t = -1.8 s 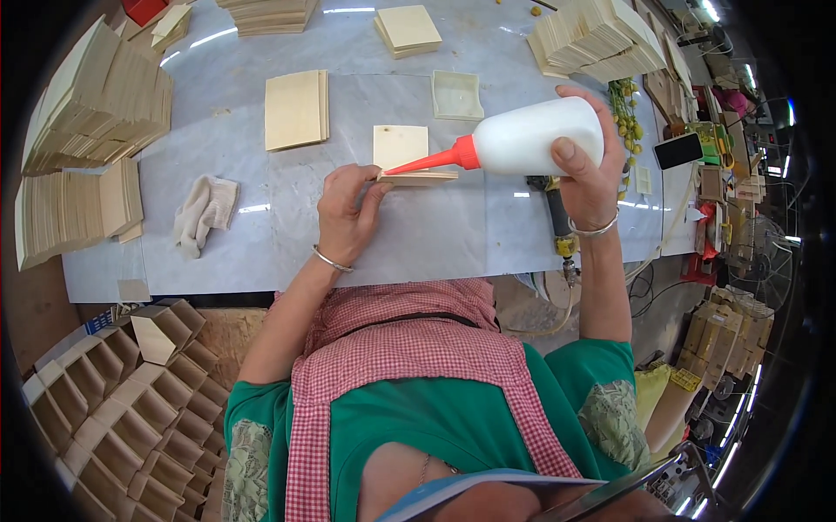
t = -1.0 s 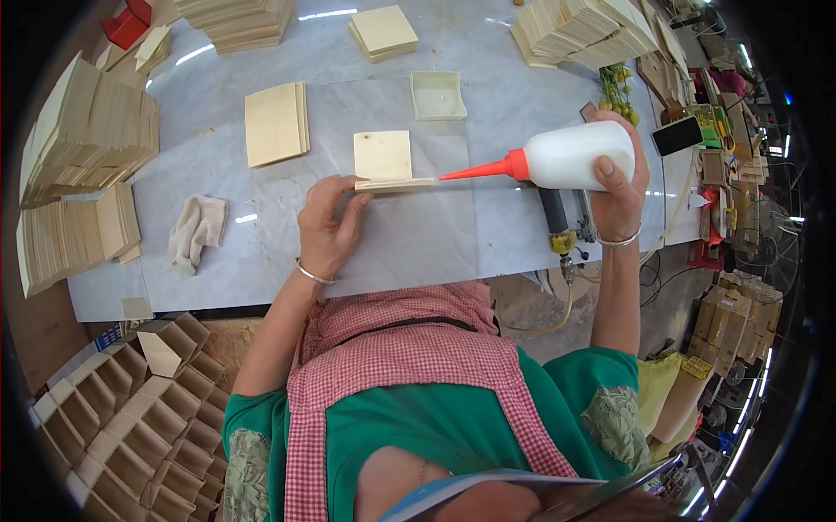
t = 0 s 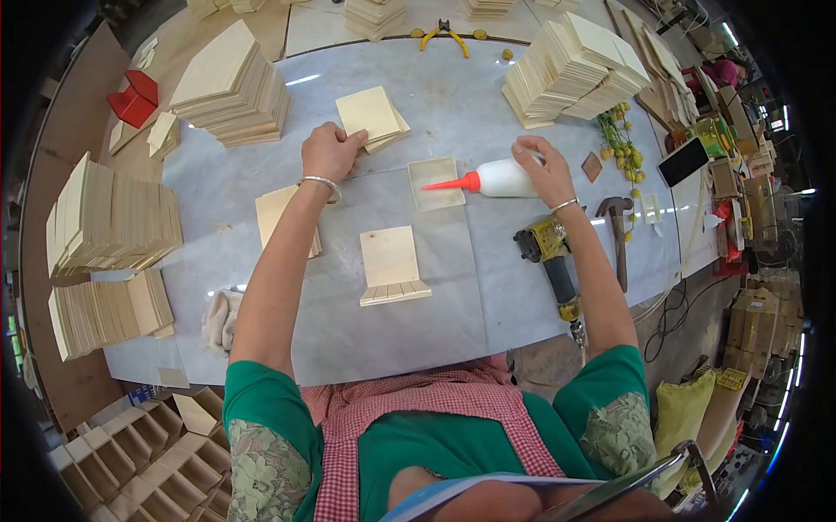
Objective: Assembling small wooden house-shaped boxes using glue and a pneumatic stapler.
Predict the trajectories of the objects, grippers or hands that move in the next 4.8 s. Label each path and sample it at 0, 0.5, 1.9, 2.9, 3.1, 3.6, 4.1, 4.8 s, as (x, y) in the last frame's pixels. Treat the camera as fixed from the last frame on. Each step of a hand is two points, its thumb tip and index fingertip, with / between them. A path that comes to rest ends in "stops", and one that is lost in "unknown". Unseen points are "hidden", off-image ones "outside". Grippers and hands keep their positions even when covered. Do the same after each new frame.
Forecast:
yellow pneumatic stapler: (553, 258) (553, 258) (553, 258) (553, 258) (553, 258) (576, 243) (531, 293) (519, 290)
joined wooden panel frame: (393, 277) (393, 277) (401, 286) (406, 284) (403, 279) (411, 282) stops
square wooden panel: (368, 115) (378, 141) (390, 254) (395, 251) (391, 251) (394, 248) (394, 244) (395, 241)
left hand: (366, 132)/(350, 148) (353, 160)/(343, 182) (382, 284)/(374, 267) (380, 281)/(374, 263) (377, 281)/(372, 264) (388, 279)/(384, 263) stops
right hand: (515, 146)/(519, 144) (437, 155)/(440, 153) (434, 272)/(424, 261) (439, 277)/(439, 267) (466, 277)/(474, 256) (561, 274)/(584, 247) (508, 355)/(526, 354) (500, 371)/(515, 362)

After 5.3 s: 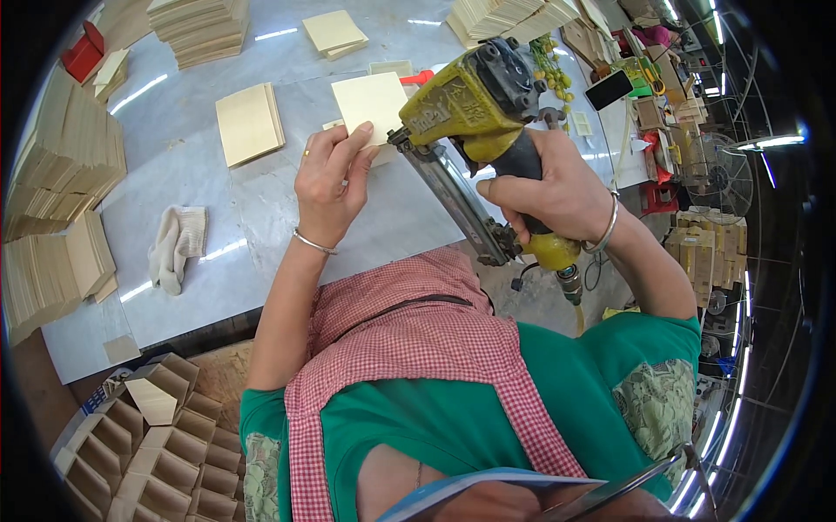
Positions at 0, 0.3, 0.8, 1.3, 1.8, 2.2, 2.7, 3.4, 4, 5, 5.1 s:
white glue bottle with red nozzle: (435, 73) (435, 73) (435, 73) (435, 73) (435, 73) (435, 73) (449, 84) (449, 101) (417, 105) (410, 59) (420, 74)
yellow pneumatic stapler: (486, 130) (481, 132) (452, 131) (454, 137) (520, 138) (501, 140) (497, 160) stops
joined wooden panel frame: (384, 155) (382, 157) (363, 162) (361, 164) (381, 156) (367, 169) (381, 165) (365, 175) stops
square wooden panel: (371, 107) (370, 108) (366, 100) (366, 100) (377, 111) (362, 124) (405, 125) (397, 133) stops
left hand: (366, 149)/(369, 127) (365, 150)/(367, 125) (346, 174)/(364, 122) (346, 175)/(364, 123) (357, 151)/(362, 123) (344, 186)/(337, 159) (342, 194)/(373, 161) (299, 234)/(269, 201) (292, 236)/(270, 212) stops
right hand: (491, 191)/(501, 192) (492, 195)/(502, 196) (463, 199)/(463, 190) (461, 207)/(463, 193) (515, 168)/(525, 151) (485, 163)/(509, 138) (452, 80)/(455, 66) (474, 92)/(463, 70) (437, 99)/(434, 63) (433, 45)/(433, 24) (447, 59)/(436, 37)

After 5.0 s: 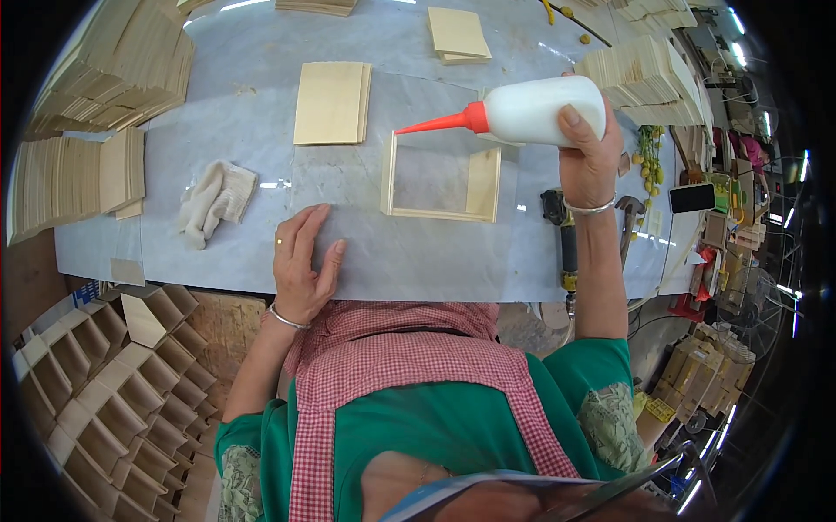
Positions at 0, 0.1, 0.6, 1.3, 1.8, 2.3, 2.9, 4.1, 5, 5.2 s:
white glue bottle with red nozzle: (536, 112) (539, 135) (535, 176) (595, 209) (598, 198) (597, 156) (561, 130) (569, 138) stops
house-shaped wooden panel: outside outside outside outside outside outside outside (440, 68) (428, 145) (424, 145)
left hand: (336, 240)/(325, 208) (336, 239)/(325, 207) (336, 237)/(324, 206) (332, 235)/(321, 206) (329, 236)/(320, 206) (328, 234)/(319, 204) (280, 1)/outside (371, 117)/(381, 99) (392, 204)/(382, 170) (388, 206)/(378, 173)
right hand: (565, 108)/(570, 78) (573, 131)/(567, 93) (559, 177)/(567, 130) (619, 216)/(627, 175) (624, 203)/(631, 169) (620, 157)/(628, 131) (602, 124)/(575, 121) (523, 107)/(511, 109) (492, 163)/(503, 153) (506, 204)/(511, 191)

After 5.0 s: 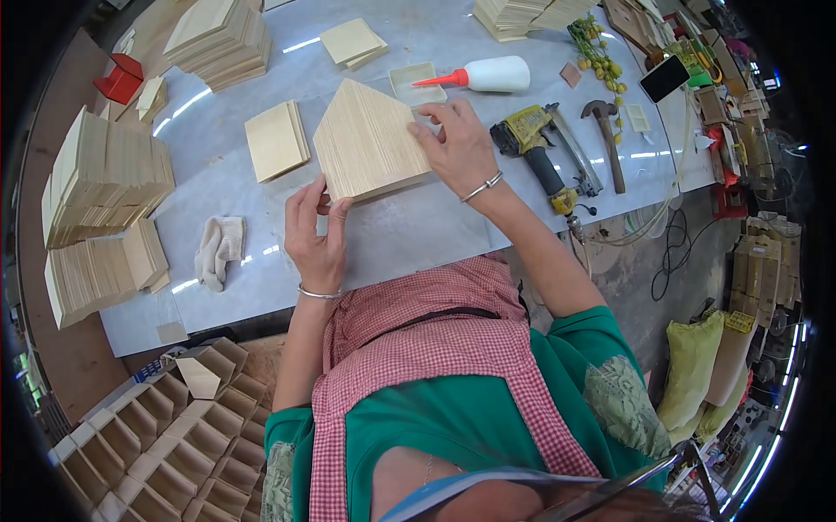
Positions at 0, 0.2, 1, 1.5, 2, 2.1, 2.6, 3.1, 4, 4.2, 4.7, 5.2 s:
yellow pneumatic stapler: (539, 147) (539, 147) (539, 147) (539, 147) (539, 147) (539, 147) (539, 147) (532, 141) (509, 161) (504, 164) (490, 160) (456, 165)
joined wooden panel frame: (392, 188) (392, 188) (389, 188) (387, 187) (387, 188) (386, 187) (388, 187) (388, 187) (390, 187) (388, 188) (387, 188) (373, 192)
left hand: (347, 198)/(324, 174) (344, 201)/(323, 178) (335, 197)/(325, 183) (330, 196)/(323, 180) (334, 205)/(322, 181) (338, 204)/(324, 178) (341, 195)/(336, 177) (341, 194)/(334, 177) (344, 190)/(337, 173) stops
right hand: (418, 128)/(426, 116) (446, 156)/(446, 143) (438, 172)/(441, 170) (445, 175)/(445, 175) (442, 173)/(443, 170) (443, 171)/(449, 173) (438, 174)/(438, 166) (533, 159)/(549, 127) (512, 210)/(518, 198) (509, 212)/(514, 199) (504, 214)/(512, 207) (473, 220)/(474, 204)

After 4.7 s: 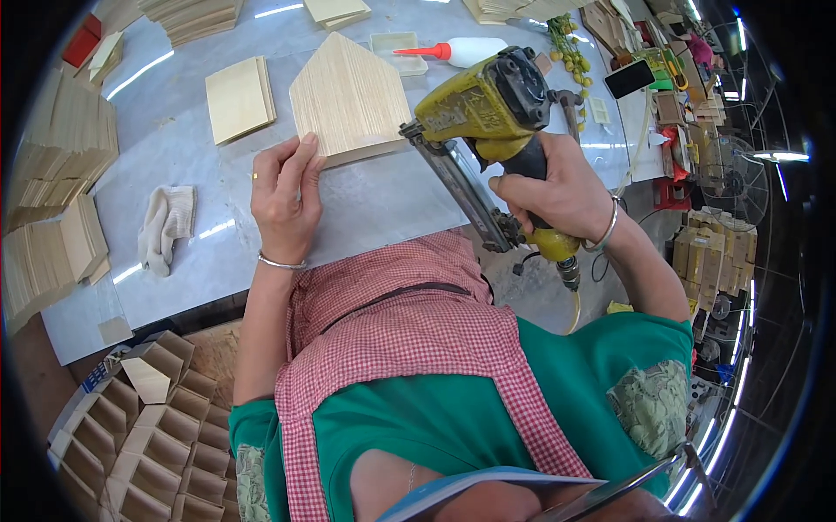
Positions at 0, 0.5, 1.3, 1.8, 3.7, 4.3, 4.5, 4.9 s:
yellow pneumatic stapler: (494, 130) (457, 132) (398, 135) (421, 124) (385, 40) (401, 74) (394, 77) (522, 78)
joined wooden panel frame: (364, 154) (350, 157) (319, 167) (333, 161) (308, 131) (310, 133) (307, 135) (298, 133)
house-shaped wooden panel: (347, 100) (343, 98) (327, 92) (334, 91) (348, 109) (333, 89) (330, 89) (346, 102)
left hand: (315, 158)/(313, 136) (321, 158)/(316, 135) (300, 184)/(313, 136) (304, 169)/(310, 129) (329, 135)/(303, 125) (331, 137)/(291, 123) (329, 139)/(287, 124) (321, 137)/(295, 121)
right hand: (501, 186)/(504, 180) (469, 190)/(464, 174) (420, 193)/(420, 177) (445, 180)/(458, 169) (424, 82)/(409, 56) (449, 109)/(428, 79) (444, 121)/(421, 84) (515, 101)/(533, 101)

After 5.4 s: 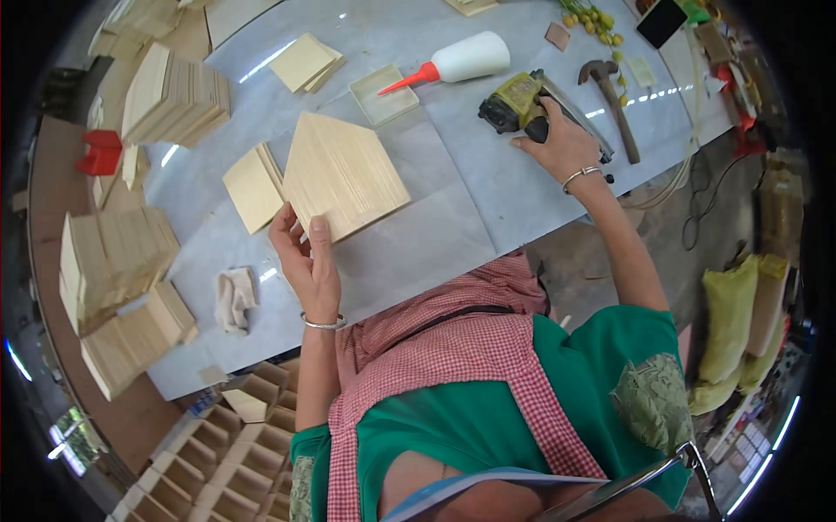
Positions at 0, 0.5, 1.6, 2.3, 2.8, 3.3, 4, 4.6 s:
yellow pneumatic stapler: (529, 111) (529, 131) (529, 131) (526, 110) (494, 152) (481, 155) (481, 202) (552, 137)
joined wooden panel frame: (352, 203) (392, 195) (402, 226) (405, 224) hidden hidden hidden hidden
house-shaped wooden panel: (340, 177) (333, 185) (350, 185) (354, 186) (351, 192) (348, 194) (349, 196) (363, 189)
left hand: (318, 219)/(292, 202) (303, 223)/(272, 204) (377, 236)/(383, 202) (382, 225)/(393, 194) (381, 231)/(378, 184) (378, 228)/(379, 186) (380, 231)/(378, 187) (402, 224)/(352, 170)
right hand: (519, 142)/(546, 104) (374, 152)/(364, 143) (392, 187)/(377, 181) (541, 149)/(548, 106) (512, 220)/(513, 194) (505, 221)/(507, 197) (508, 271)/(514, 234) (561, 171)/(565, 135)

